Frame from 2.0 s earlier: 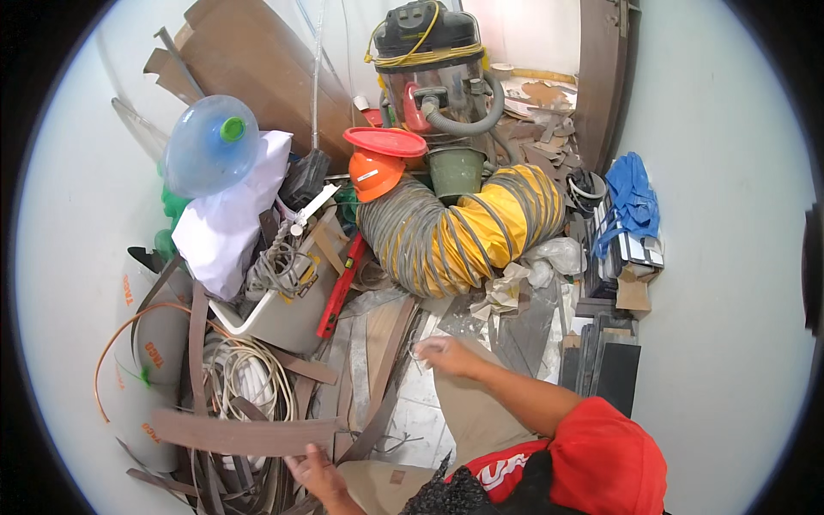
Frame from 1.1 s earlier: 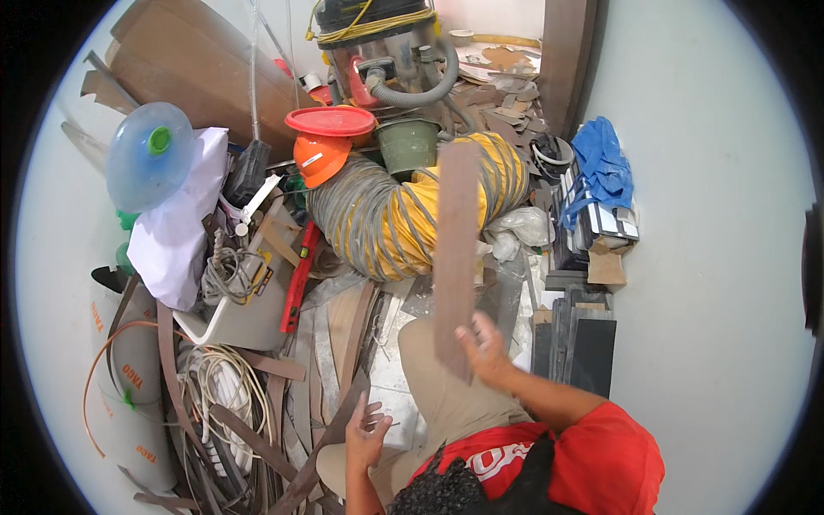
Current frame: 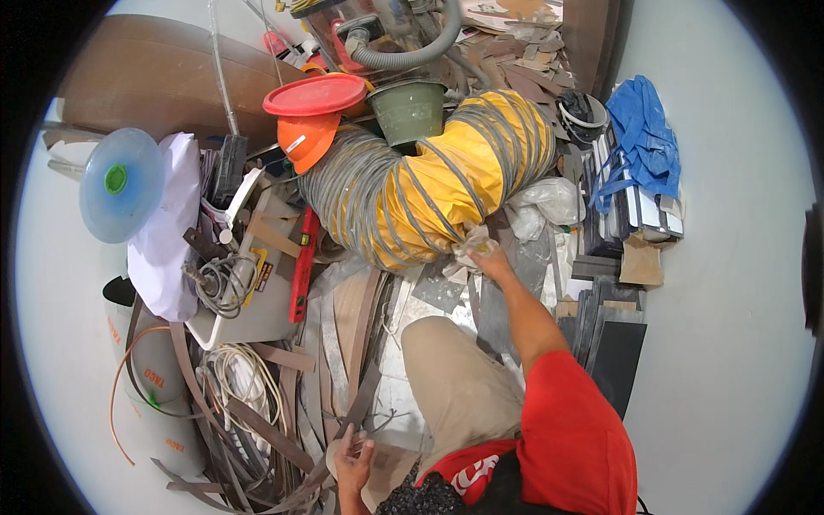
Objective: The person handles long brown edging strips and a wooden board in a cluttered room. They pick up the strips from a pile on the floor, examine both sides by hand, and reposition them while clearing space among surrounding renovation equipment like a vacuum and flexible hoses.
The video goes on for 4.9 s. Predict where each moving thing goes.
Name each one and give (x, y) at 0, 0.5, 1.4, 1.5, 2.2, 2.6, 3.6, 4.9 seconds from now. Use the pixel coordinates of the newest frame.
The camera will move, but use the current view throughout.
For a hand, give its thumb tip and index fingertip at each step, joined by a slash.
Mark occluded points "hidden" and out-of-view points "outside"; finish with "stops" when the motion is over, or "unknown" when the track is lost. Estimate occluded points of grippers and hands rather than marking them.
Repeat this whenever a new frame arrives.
crumpled whitish plastic bag: (543, 205) (544, 201) (531, 253) (529, 257) (511, 272) (511, 272) (511, 272) hidden
crumpled beige paper: (471, 252) (453, 276) stops
small thin brown offcut: hidden hidden hidden hidden hidden (532, 224) (659, 166) hidden
left hand: (372, 442)/(350, 426) (372, 454)/(358, 438) (373, 444)/(357, 433) (373, 445)/(356, 433) (362, 451)/(347, 442) (348, 453)/(336, 442) (360, 423)/(345, 408) outside
right hand: (467, 254)/(488, 239) (548, 227)/(553, 224) (538, 291)/(541, 295) (539, 297)/(541, 300) (535, 255)/(546, 243) (532, 235)/(538, 232) (662, 206)/(664, 203) (565, 233)/(575, 210)

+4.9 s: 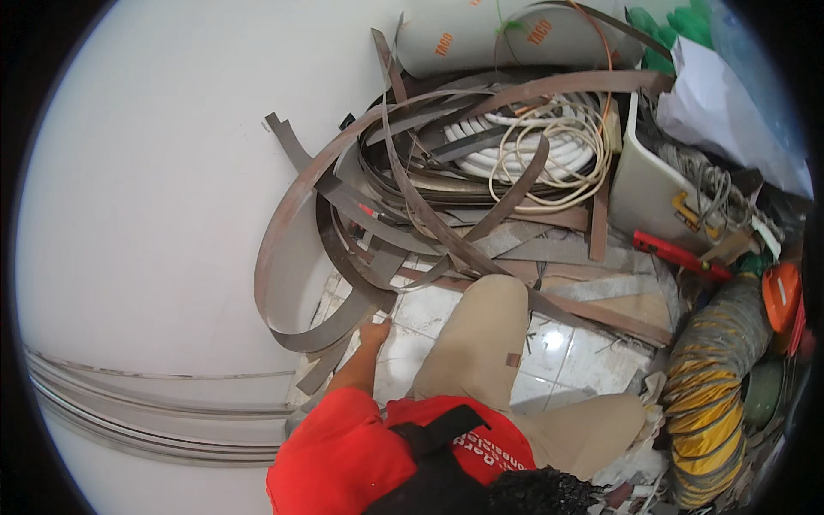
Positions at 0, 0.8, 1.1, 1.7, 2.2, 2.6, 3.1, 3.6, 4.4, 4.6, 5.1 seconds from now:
long curled brown edging strip: (286, 216) (287, 213) (274, 190) (274, 146) (272, 157) (236, 183) (129, 236) (265, 366) (805, 301) hidden hidden
long tapered brown edging strip: (448, 238) (448, 238) (448, 238) (444, 209) (441, 228) (412, 226) (341, 243) (401, 243) (614, 211) (695, 235) hidden
left hand: (391, 317)/(373, 313) (279, 289)/(257, 283) (275, 259)/(270, 259) (273, 210)/(268, 209) (271, 183)/(265, 168) (236, 122)/(217, 109) (149, 75)/(148, 89) (213, 78)/(205, 149) unknown
right hand: (641, 511)/outside (659, 435)/(666, 433) (642, 340)/(646, 333) (492, 265)/(497, 259) (504, 251)/(506, 239) (479, 189)/(476, 178) (191, 110)/(332, 118) unknown

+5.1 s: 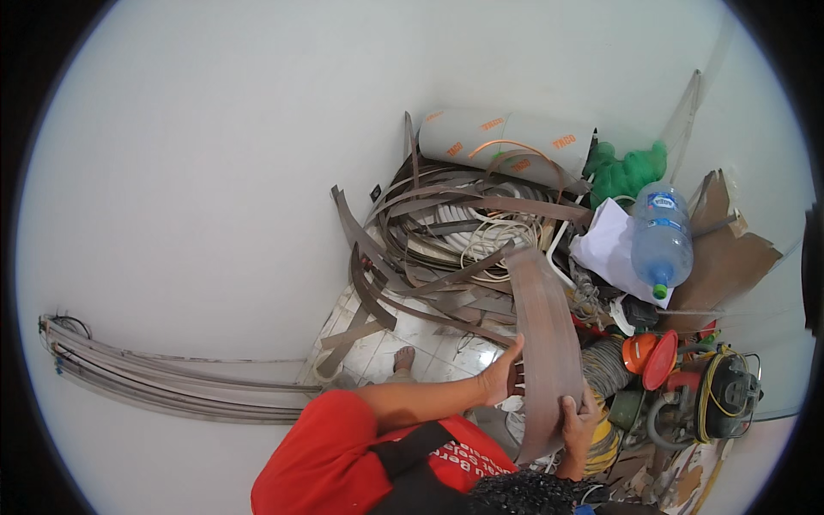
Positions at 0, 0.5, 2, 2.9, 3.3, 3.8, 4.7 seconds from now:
long curled brown edging strip: (551, 354) (500, 314) (574, 321) (617, 322) (561, 306) (542, 291) (497, 219)
long tapered brown edging strip: hidden hidden (543, 297) (587, 303) (543, 311) (526, 291) (474, 214)
left hand: (521, 337)/(540, 353) (494, 314)/(512, 329) (442, 329)/(431, 322) (479, 309)/(468, 301) (517, 275)/(530, 301) (526, 250)/(524, 249) (491, 192)/(471, 164)
right hand: (567, 395)/(575, 377) (530, 378)/(533, 376) (583, 373)/(584, 365) (614, 391)/(615, 376) (585, 382)/(579, 369) (566, 357)/(565, 346) (527, 363)/(545, 324)

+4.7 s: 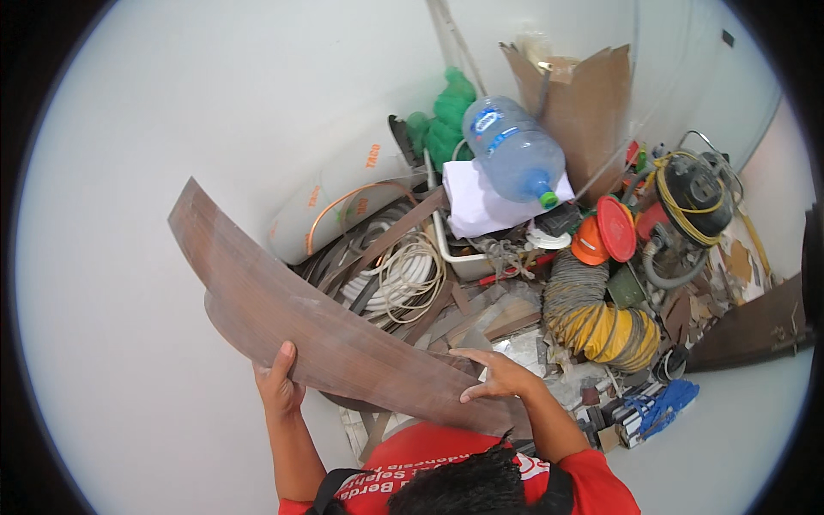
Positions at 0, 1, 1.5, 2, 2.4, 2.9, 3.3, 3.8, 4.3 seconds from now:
long curled brown edging strip: (322, 339) (215, 436) (204, 451) (195, 503) (181, 484) (183, 450) (117, 295) (242, 165) (254, 156)
long tapered brown edging strip: (303, 354) (136, 303) (119, 373) (123, 421) (119, 386) hidden hidden hidden hidden
left hand: (286, 343)/(269, 319) (163, 443)/(164, 376) (192, 489)/(185, 460) (222, 513)/(208, 495) (210, 469)/(198, 461) (139, 341)/(118, 303) (81, 228)/(87, 213) (161, 126)/(174, 112) (208, 107)/(212, 96)
right hand: (464, 400)/(455, 353) (369, 430)/(365, 416) (347, 454)/(346, 445) (354, 480)/(353, 476) (366, 435)/(360, 429) (353, 385)/(346, 380) (298, 327)/(291, 320) (263, 302)/(261, 297) (258, 287)/(258, 283)

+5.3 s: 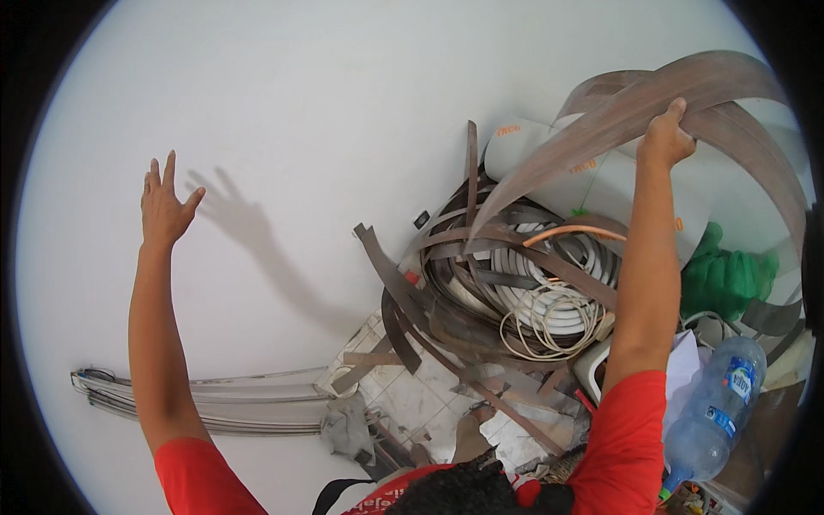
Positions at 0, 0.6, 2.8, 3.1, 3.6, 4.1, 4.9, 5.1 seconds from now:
long curled brown edging strip: (650, 103) (657, 28) (642, 178) stops
long tapered brown edging strip: (715, 122) (688, 34) hidden hidden (619, 139) stops
wide brown laminate strip: hidden hidden (451, 241) (453, 246) (478, 266) (497, 267) (528, 356) (446, 366)
left hand: (195, 190)/(172, 149) (200, 214)/(198, 160) unknown
right hand: (678, 99)/(676, 109) (644, 44)/(657, 28) (456, 259)/(445, 231) (458, 257)/(449, 234) (495, 295)/(509, 282) (521, 332)/(538, 314) (556, 445)/(565, 425) (507, 413)/(508, 395)

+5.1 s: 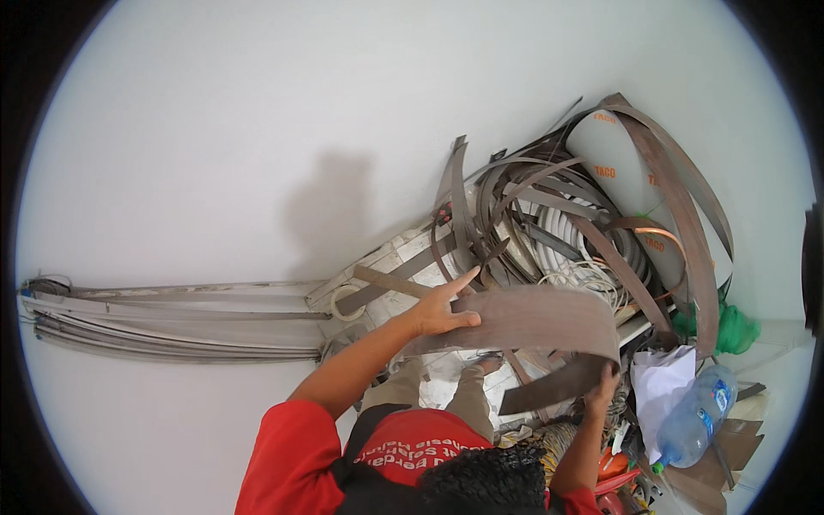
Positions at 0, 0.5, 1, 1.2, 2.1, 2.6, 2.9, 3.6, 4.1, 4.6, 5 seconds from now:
wide brown laminate strip: (579, 319) (395, 209) (322, 290) (337, 325) (370, 396) (395, 410) (397, 405) (358, 376) (376, 338) (441, 355) (496, 395)
short tan laminate strip: (390, 282) (390, 282) (390, 282) (390, 282) (385, 278) (383, 282) (385, 286) (351, 267) (414, 349) (485, 375) hidden
narrow gray-brown edging strip: (406, 270) (406, 270) (406, 270) (406, 270) (406, 270) (406, 270) (402, 272) (331, 274) (406, 357) (509, 374) (513, 462)
left hand: (478, 318)/(472, 273) (349, 230)/(368, 239) (291, 284)/(302, 259) (288, 295)/(290, 278) (382, 390)/(373, 394) (405, 400)/(399, 406) (407, 396)/(402, 402) (369, 370)/(363, 376) (392, 349)/(391, 347) (445, 350)/(469, 350) (487, 401)/(475, 388)
right hand: (595, 373)/(602, 357) (417, 315)/(419, 301) (386, 346)/(396, 334) (376, 352)/(385, 341) (407, 294)/(414, 281) (410, 285)/(403, 266) (407, 275)/(405, 272) (345, 281)/(334, 276) (441, 357)/(425, 329) (492, 420)/(513, 398) (501, 461)/(512, 452)

